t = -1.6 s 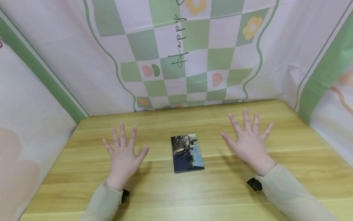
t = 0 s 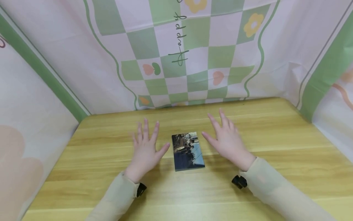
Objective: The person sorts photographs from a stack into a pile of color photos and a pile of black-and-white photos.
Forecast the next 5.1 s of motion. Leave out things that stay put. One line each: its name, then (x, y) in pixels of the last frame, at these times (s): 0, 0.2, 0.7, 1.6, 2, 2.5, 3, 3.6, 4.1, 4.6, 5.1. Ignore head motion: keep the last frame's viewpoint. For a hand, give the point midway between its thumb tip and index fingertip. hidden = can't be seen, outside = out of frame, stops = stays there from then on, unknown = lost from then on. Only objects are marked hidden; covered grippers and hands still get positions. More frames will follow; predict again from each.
color photo with blue sky and people: (188, 151) (188, 151) (188, 151) (188, 151) (188, 151) (188, 151) (188, 150) (188, 148) (189, 147) (195, 145) (201, 144)
right hand: (213, 122) (216, 121) (215, 130) (214, 133) (213, 133) unknown

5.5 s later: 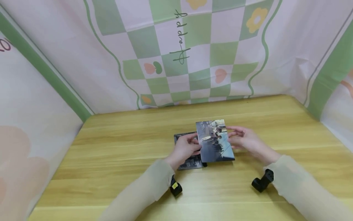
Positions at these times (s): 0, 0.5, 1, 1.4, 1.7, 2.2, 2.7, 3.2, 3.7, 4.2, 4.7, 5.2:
color photo with blue sky and people: (215, 141) (230, 140) (235, 142) (236, 142) (236, 143) (236, 143) (232, 142) stops
left hand: (207, 139) (223, 139) (228, 142) (229, 145) (228, 142) (229, 140) (229, 133) (222, 132) (204, 127) (188, 131) (183, 137) (181, 141)
right hand: (233, 133) (248, 134) (253, 137) (251, 138) (251, 138) (252, 136) (249, 130) (243, 127) (230, 123) (218, 129) (211, 136) (210, 141)

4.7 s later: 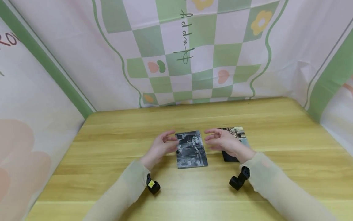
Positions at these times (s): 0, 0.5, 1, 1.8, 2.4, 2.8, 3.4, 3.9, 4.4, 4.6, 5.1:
black-and-white photo of a gray scene: (191, 149) (191, 149) (191, 149) (191, 148) (191, 148) (191, 148) (191, 147) (190, 146) (190, 145) (191, 144) (181, 146)
left hand: (184, 137) (182, 140) (182, 141) (183, 142) (182, 142) (182, 142) (181, 142) (182, 141) (183, 141) (183, 141) (174, 142)
right hand: (213, 136) (211, 141) (210, 141) (210, 141) (211, 141) (211, 141) (212, 140) (212, 139) (211, 137) (210, 138) (200, 139)

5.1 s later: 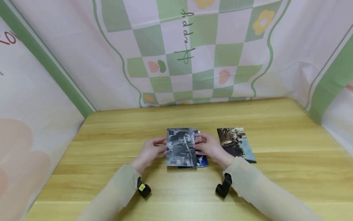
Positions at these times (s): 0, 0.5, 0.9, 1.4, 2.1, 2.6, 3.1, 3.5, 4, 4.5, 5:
black-and-white photo of a gray scene: (181, 147) (164, 148) (152, 151) (145, 153) stops
left hand: (175, 143) (158, 145) (146, 148) (141, 150) (140, 150) (140, 150) (140, 147) (147, 144) (161, 143) (174, 145) (181, 147)
right hand: (201, 140) (184, 140) (171, 142) (164, 145) (164, 146) (164, 146) (165, 143) (170, 137) (177, 137) (191, 137) (204, 137)

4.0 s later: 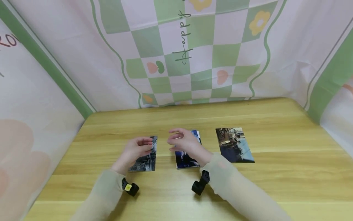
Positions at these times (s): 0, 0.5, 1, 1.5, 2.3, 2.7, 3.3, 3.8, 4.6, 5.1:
blue-toned color photo of a couple: (188, 152) (188, 152) (188, 152) (188, 152) (194, 147) (194, 146) (193, 144) (193, 143) (194, 145) (198, 146)
left hand: (160, 143) (172, 144) (180, 147) (183, 146) (182, 147) (183, 147) (182, 146) (180, 145) (182, 145) (185, 147)
right hand: (175, 136) (189, 137) (202, 137) (209, 138) (211, 140) (211, 140) (211, 139) (210, 140) (209, 141) (213, 141)

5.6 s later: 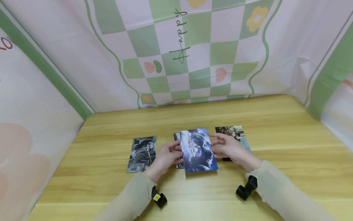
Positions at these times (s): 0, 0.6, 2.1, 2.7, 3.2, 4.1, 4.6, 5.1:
blue-toned color photo of a couple: (199, 149) (209, 146) (235, 142) (235, 142) (236, 142) (235, 144) stops
left hand: (189, 147) (200, 143) (226, 141) (226, 140) (228, 140) (229, 138) (225, 138) (217, 139)
right hand: (218, 141) (229, 137) (254, 137) (254, 138) (253, 138) (252, 137) (245, 134) (233, 134)

